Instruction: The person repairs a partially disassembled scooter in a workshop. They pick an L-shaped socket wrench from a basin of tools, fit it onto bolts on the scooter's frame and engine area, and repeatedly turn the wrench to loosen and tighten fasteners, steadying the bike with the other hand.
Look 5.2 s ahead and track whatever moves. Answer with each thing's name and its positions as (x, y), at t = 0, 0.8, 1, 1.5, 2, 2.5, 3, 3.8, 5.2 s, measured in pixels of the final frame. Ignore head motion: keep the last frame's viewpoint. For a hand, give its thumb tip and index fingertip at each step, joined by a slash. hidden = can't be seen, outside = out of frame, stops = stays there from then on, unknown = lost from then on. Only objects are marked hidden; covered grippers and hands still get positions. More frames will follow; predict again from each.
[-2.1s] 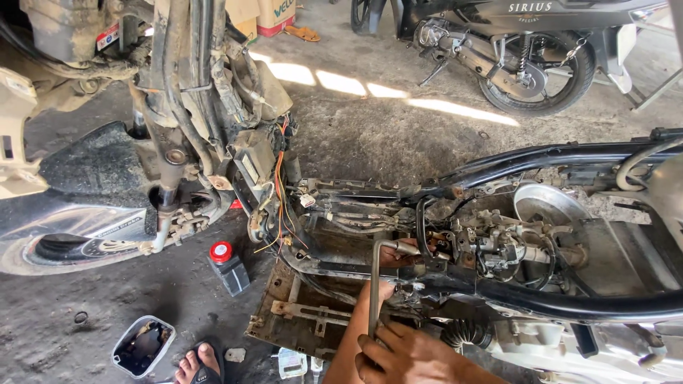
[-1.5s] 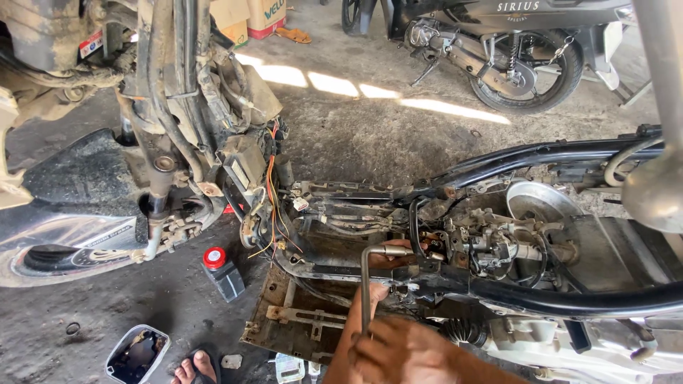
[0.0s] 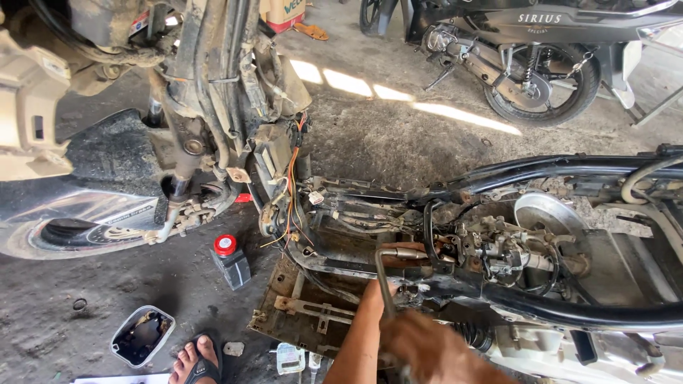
L-shaped metal socket wrench: (386, 293) (419, 260) (388, 291) (416, 246) (441, 195) (382, 292) (418, 222) (453, 229) (394, 281)
left hand: (418, 254)/(422, 244) (420, 254)/(416, 242) (410, 247)/(419, 242) (418, 252)/(417, 238) (428, 256)/(425, 245) stops
right hand: (391, 348)/(383, 336) (442, 296)/(435, 284) (393, 378)/(386, 363) (414, 239)/(411, 232) (477, 159)/(473, 165) (380, 375)/(374, 364) (434, 211)/(433, 203) (484, 209)/(482, 201) (400, 350)/(385, 335)

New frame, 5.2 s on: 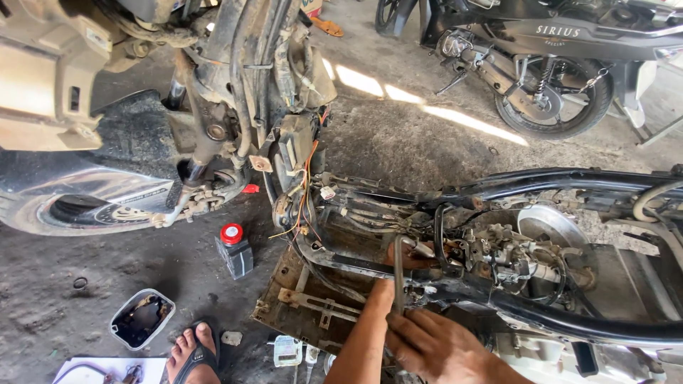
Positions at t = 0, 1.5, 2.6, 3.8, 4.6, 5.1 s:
L-shaped metal socket wrench: (399, 283) (394, 293) (425, 196) (452, 190) (444, 232) (418, 244)
left hand: (431, 261)/(429, 249) (433, 266)/(433, 250) (428, 248)/(423, 243) (436, 243)/(439, 233) (438, 245)/(441, 238) (421, 243)/(420, 236)
right hand: (404, 351)/(390, 335) (392, 357)/(387, 343) (450, 172)/(442, 173) (485, 164)/(479, 167) (474, 246)/(469, 235) (449, 259)/(443, 249)

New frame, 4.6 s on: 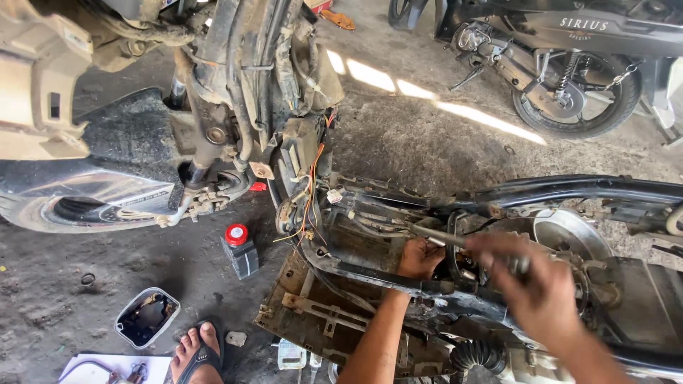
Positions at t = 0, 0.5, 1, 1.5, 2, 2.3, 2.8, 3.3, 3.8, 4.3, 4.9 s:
L-shaped metal socket wrench: (454, 240) (426, 252) (447, 213) (449, 246) (411, 285) (400, 292) (443, 224) (412, 280) (443, 252) (444, 212) (444, 204)
left hand: (446, 251)/(449, 244) (429, 250)/(427, 242) (412, 256)/(426, 256) (413, 255)/(416, 253) (417, 270)/(420, 262) (410, 264)/(413, 256) (414, 257)/(415, 261) (423, 264)/(422, 257) (427, 270)/(428, 257) (418, 262)/(427, 258) (425, 264)/(424, 260)
right hand: (485, 259)/(481, 247) (458, 272)/(452, 261) (493, 184)/(485, 182) (489, 252)/(481, 245) (437, 347)/(418, 330) (405, 357)/(394, 341) (483, 205)/(476, 200) (431, 328)/(424, 322) (483, 259)/(479, 248) (489, 172)/(480, 178) (485, 159)/(476, 165)

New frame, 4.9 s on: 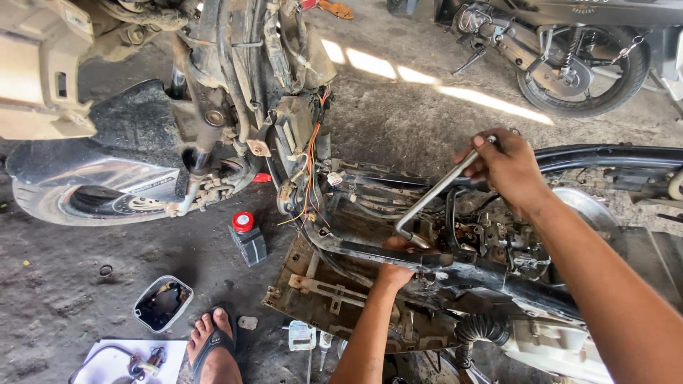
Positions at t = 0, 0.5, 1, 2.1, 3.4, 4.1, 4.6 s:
L-shaped metal socket wrench: (440, 187) (442, 203) (410, 272) (458, 188) (437, 175) (416, 253) (450, 201)
left hand: (424, 248)/(423, 244) (430, 251)/(429, 247) (409, 244)/(421, 245) (442, 232)/(442, 223) (436, 234)/(429, 231) (437, 239)/(432, 231) (434, 248)/(434, 236)
right hand: (477, 139)/(469, 145) (484, 177)/(474, 177) (438, 321)/(430, 305) (501, 159)/(488, 163) (478, 129)/(466, 141) (429, 281)/(426, 266) (498, 166)/(487, 176)

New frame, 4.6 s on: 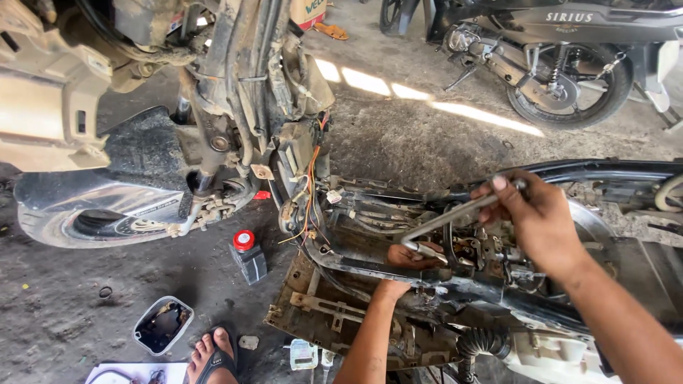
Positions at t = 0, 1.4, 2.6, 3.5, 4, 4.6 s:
L-shaped metal socket wrench: (450, 217) (410, 288) (450, 213) (425, 275) (439, 199) (435, 194)
left hand: (436, 263)/(435, 251) (416, 243)/(431, 249) (433, 261)/(431, 254) (421, 246)/(432, 247) (433, 248)/(430, 238) (435, 248)/(431, 242)
right hand: (496, 183)/(486, 192) (415, 358)/(413, 342) (508, 170)/(493, 178) (450, 296)/(437, 291) (472, 158)/(465, 172) (465, 144)/(457, 160)

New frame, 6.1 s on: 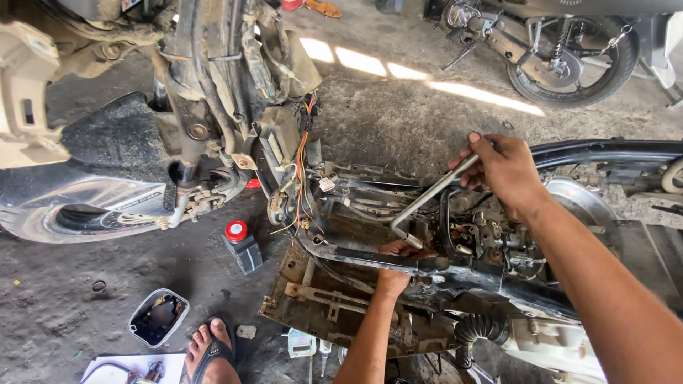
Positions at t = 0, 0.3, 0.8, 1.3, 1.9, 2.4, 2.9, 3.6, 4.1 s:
L-shaped metal socket wrench: (433, 191) (433, 196) (435, 207) (400, 288) (449, 174) (445, 170) (428, 235) (443, 205) (443, 185)
left hand: (427, 257)/(422, 250) (405, 245)/(413, 244) (413, 251)/(414, 247) (401, 253)/(412, 248) (437, 229)/(436, 219) (439, 228)/(439, 223) (434, 224)/(432, 221) (434, 243)/(433, 233) (436, 251)/(434, 241)
right hand: (473, 136)/(465, 154) (469, 144)/(460, 157) (466, 177)/(456, 186) (418, 336)/(414, 318) (500, 122)/(490, 133) (487, 103)/(484, 136) (461, 258)/(445, 275) (501, 158)/(484, 189) (484, 109)/(478, 135)

